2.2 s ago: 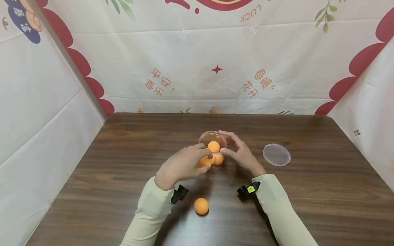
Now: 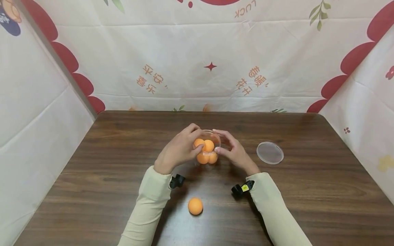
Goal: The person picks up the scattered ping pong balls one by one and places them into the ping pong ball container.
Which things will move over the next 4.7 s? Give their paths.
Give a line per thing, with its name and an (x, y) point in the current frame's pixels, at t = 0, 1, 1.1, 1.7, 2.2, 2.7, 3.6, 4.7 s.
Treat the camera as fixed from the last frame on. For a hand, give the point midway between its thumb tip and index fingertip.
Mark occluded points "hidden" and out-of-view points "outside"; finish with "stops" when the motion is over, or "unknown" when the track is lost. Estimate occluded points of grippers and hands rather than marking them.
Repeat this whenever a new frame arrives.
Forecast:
orange ping pong ball: (195, 206) (195, 206) (195, 206) (195, 206) (198, 205) (198, 201) (200, 171) (205, 144)
left hand: (211, 141) (207, 164) (208, 170) (212, 195) (210, 207) (207, 206) (211, 175) (217, 146)

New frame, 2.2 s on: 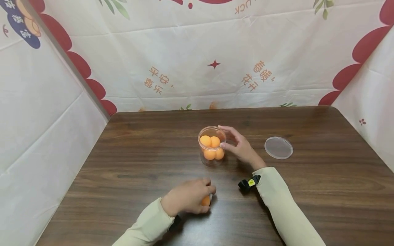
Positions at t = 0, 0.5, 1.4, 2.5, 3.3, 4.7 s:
orange ping pong ball: (204, 200) (204, 196) (205, 167) (209, 141) (213, 139) (216, 145)
left hand: (216, 202) (214, 201) (216, 171) (221, 143) (225, 142) (219, 140)

